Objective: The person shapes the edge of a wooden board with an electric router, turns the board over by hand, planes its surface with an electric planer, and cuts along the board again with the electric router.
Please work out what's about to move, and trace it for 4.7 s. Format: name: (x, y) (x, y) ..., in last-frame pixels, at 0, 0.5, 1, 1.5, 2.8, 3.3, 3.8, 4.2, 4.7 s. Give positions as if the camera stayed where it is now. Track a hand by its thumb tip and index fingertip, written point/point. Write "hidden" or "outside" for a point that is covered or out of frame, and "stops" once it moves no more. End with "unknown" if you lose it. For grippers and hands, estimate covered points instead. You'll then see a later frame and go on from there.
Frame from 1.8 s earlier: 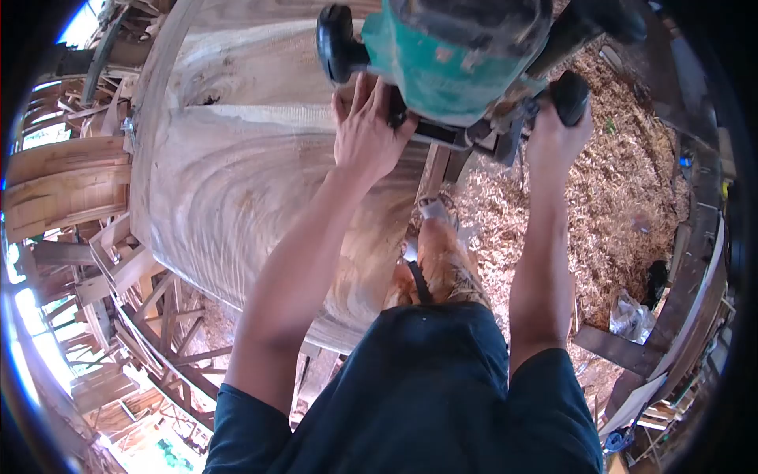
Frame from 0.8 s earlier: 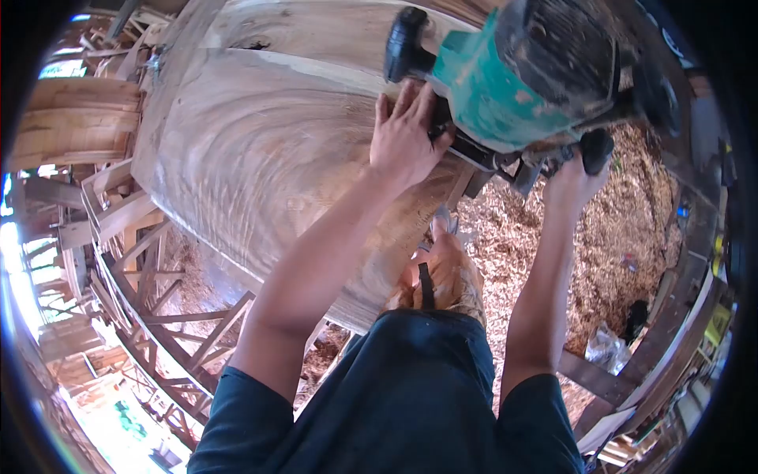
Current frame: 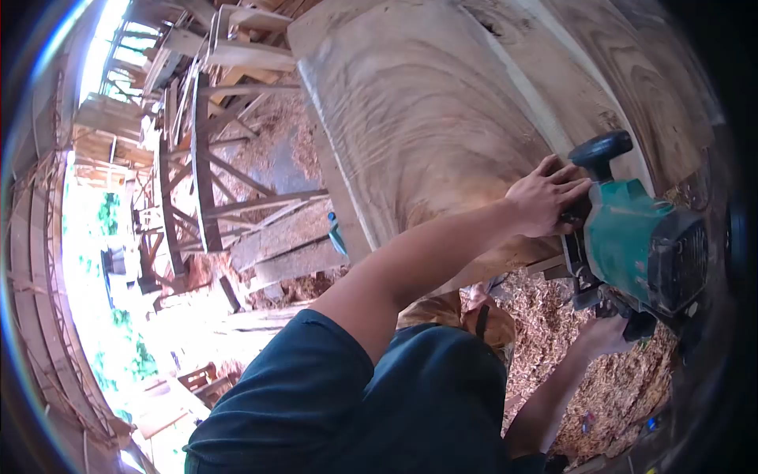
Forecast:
green electric router: (631, 243) (634, 247) (623, 251) (628, 241) (547, 269) (524, 277) (500, 290) (472, 307) (438, 319)
left hand: (568, 233)/(588, 180) (570, 232)/(589, 180) (562, 231)/(581, 183) (574, 226)/(586, 183) (502, 256)/(521, 221) (481, 265)/(500, 233) (470, 276)/(489, 237) (444, 285)/(463, 252) (411, 290)/(430, 255)
right hand: (623, 305)/(637, 305) (620, 307)/(632, 301) (612, 308)/(627, 310) (632, 308)/(637, 307) (552, 344)/(558, 349) (530, 351)/(537, 354) (526, 361)/(531, 360) (487, 369)/(489, 373) (441, 378)/(442, 382)

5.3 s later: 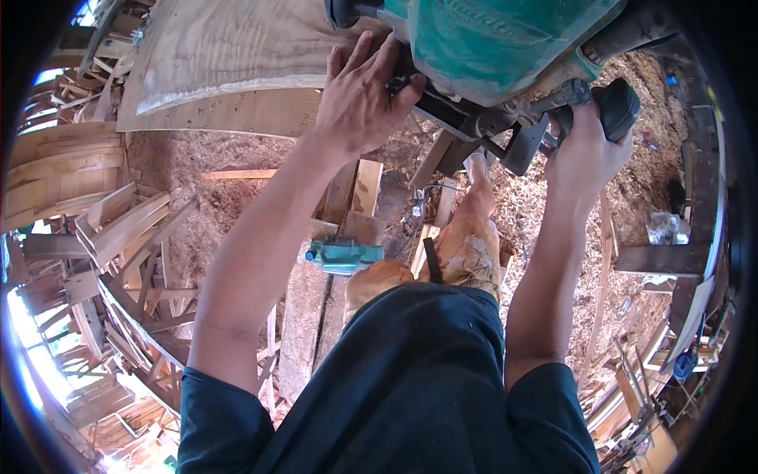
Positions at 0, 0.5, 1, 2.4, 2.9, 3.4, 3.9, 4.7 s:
green electric router: (497, 50) (503, 62) (507, 62) (492, 36) (485, 35) (481, 27) (476, 15) (475, 1)
left hand: (422, 84)/(401, 47) (417, 88)/(406, 42) (412, 90)/(405, 44) (433, 94)/(398, 39) (439, 85)/(397, 40) (444, 79)/(394, 20) (443, 59)/(395, 6) (439, 44)/outside
right hand: (578, 86)/(586, 87) (576, 114)/(583, 125) (567, 133)/(575, 134) (584, 55)/(586, 49) (581, 42)/(580, 23) (579, 29)/(576, 18) (574, 17)/(574, 3) (560, 4)/outside

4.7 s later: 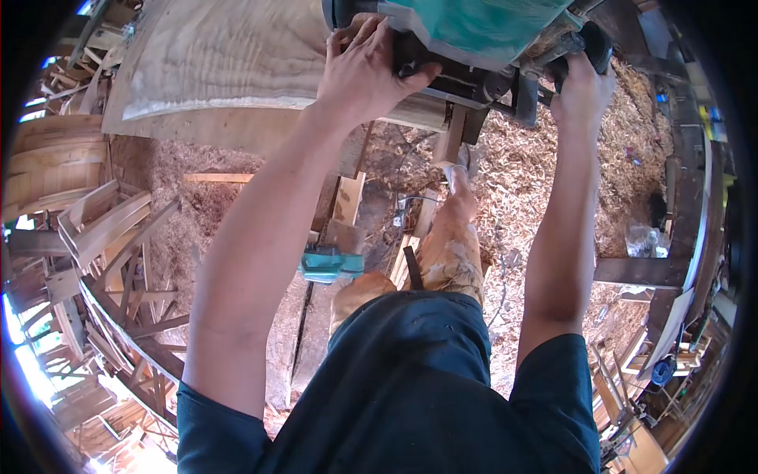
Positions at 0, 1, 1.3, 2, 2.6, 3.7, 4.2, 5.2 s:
green electric router: (478, 33) (483, 73) (490, 75) (479, 52) (475, 29) (472, 54) (484, 76) (494, 96)
left hand: (437, 76)/(389, 19) (421, 133)/(393, 73) (420, 129)/(395, 75) (423, 102)/(391, 44) (429, 77)/(400, 25) (420, 112)/(392, 58) (411, 132)/(384, 81) (402, 147)/(392, 91)
right hand: (564, 43)/(564, 34) (576, 111)/(575, 106) (579, 110)/(578, 99) (570, 73)/(571, 67) (562, 44)/(568, 44) (567, 80)/(571, 80) (569, 111)/(572, 112) (562, 159)/(568, 165)

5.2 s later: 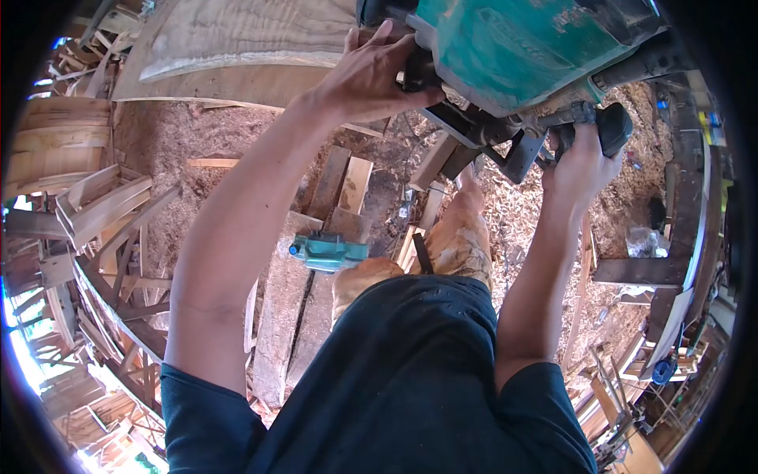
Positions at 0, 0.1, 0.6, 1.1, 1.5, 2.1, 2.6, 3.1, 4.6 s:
green electric router: (521, 57) (522, 56) (517, 51) (511, 48) (508, 51) (511, 36) (504, 20) (501, 3) (504, 16)
left hand: (436, 99)/(427, 52) (437, 98)/(429, 50) (436, 93)/(424, 41) (444, 92)/(426, 44) (445, 98)/(426, 54) (448, 73)/(427, 36) (457, 42)/(425, 6) (461, 35)/(436, 2) (466, 29)/outside
right hand: (581, 113)/(587, 118) (583, 111)/(588, 113) (588, 98)/(585, 93) (589, 79)/(588, 75) (587, 81)/(590, 73) (587, 61)/(587, 51) (580, 29)/(582, 19) (575, 21)/(576, 22) (582, 13)/outside

